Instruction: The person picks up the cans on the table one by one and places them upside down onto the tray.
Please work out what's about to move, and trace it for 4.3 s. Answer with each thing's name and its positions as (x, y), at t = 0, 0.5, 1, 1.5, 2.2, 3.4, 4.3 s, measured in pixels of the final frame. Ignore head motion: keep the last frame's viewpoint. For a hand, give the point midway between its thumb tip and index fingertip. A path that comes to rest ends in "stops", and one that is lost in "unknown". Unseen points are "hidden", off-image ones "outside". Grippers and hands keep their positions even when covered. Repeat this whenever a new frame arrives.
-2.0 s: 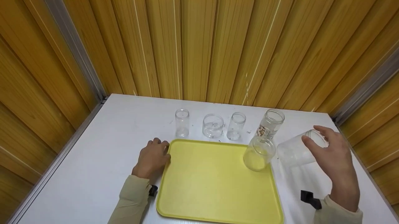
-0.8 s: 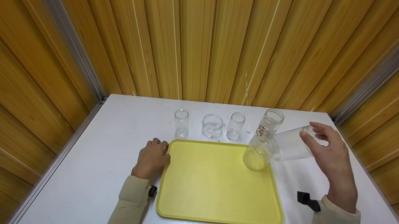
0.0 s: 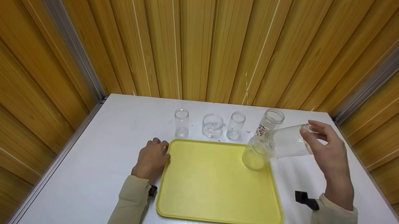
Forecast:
large clear plastic jar: (293, 141) (291, 139) (287, 136) (281, 135) (276, 134) (270, 133) (268, 133)
left hand: (171, 153) (171, 152) (171, 153) (171, 152) (170, 152) (177, 143) (185, 131)
right hand: (310, 127) (311, 126) (308, 123) (301, 124) (296, 123) (288, 122) (287, 122)

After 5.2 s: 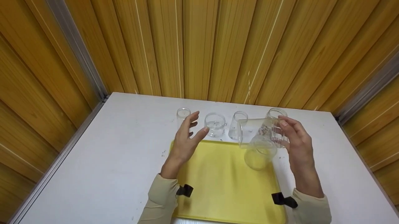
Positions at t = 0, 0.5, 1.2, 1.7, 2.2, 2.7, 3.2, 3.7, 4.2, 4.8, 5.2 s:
large clear plastic jar: (264, 133) (257, 135) (252, 136) (249, 137) (249, 138) (249, 138) (249, 138) (248, 137) (248, 138) (247, 138) (244, 138)
left hand: (206, 122) (210, 123) (216, 125) (220, 128) (226, 130) (233, 133) (236, 137) (235, 136) (234, 137) stops
right hand: (284, 121) (277, 122) (273, 123) (270, 124) (269, 124) (269, 125) (269, 124) (269, 124) (268, 125) (268, 125) (271, 125)

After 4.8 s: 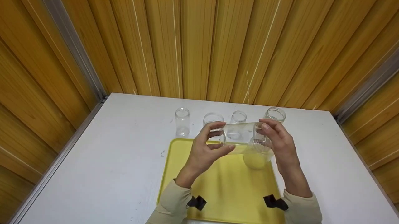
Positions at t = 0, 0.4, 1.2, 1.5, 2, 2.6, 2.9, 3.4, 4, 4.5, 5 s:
large clear plastic jar: (246, 138) (243, 137) (227, 138) (222, 141) (216, 142) (208, 142) (204, 142) (200, 142) (197, 141) (194, 142) (192, 142)
left hand: (232, 137) (230, 136) (223, 137) (221, 139) (216, 140) (208, 140) (204, 139) (201, 139) (199, 138) stops
right hand: (266, 125) (269, 124) (275, 124) (276, 125) (276, 126) (281, 132) (283, 134) (284, 136) (284, 138) (285, 141) (286, 143)

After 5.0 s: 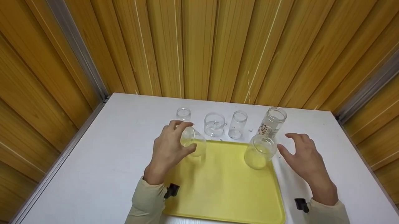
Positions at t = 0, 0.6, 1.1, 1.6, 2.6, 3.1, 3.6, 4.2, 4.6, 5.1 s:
large clear plastic jar: (193, 141) (189, 143) (188, 144) (188, 144) (188, 145) (187, 145) (187, 146) stops
right hand: (287, 143) (285, 146) (285, 147) (284, 152) (279, 157) (277, 158) (276, 160) (276, 159) (276, 158) (274, 156)

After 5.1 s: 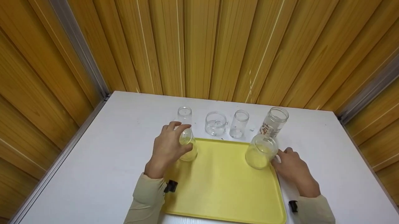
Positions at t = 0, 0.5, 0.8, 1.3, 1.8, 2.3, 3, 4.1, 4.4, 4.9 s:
left hand: (194, 137) (195, 137) (195, 137) (196, 137) (196, 137) (196, 136) (190, 124) (189, 110) (192, 110) (195, 116)

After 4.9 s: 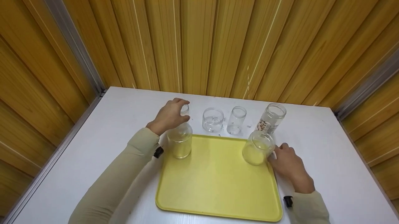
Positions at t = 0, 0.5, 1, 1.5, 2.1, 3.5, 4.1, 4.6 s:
left hand: (193, 112) (192, 111) (191, 110) (190, 111) (188, 108) (179, 105) (176, 108) (179, 111)

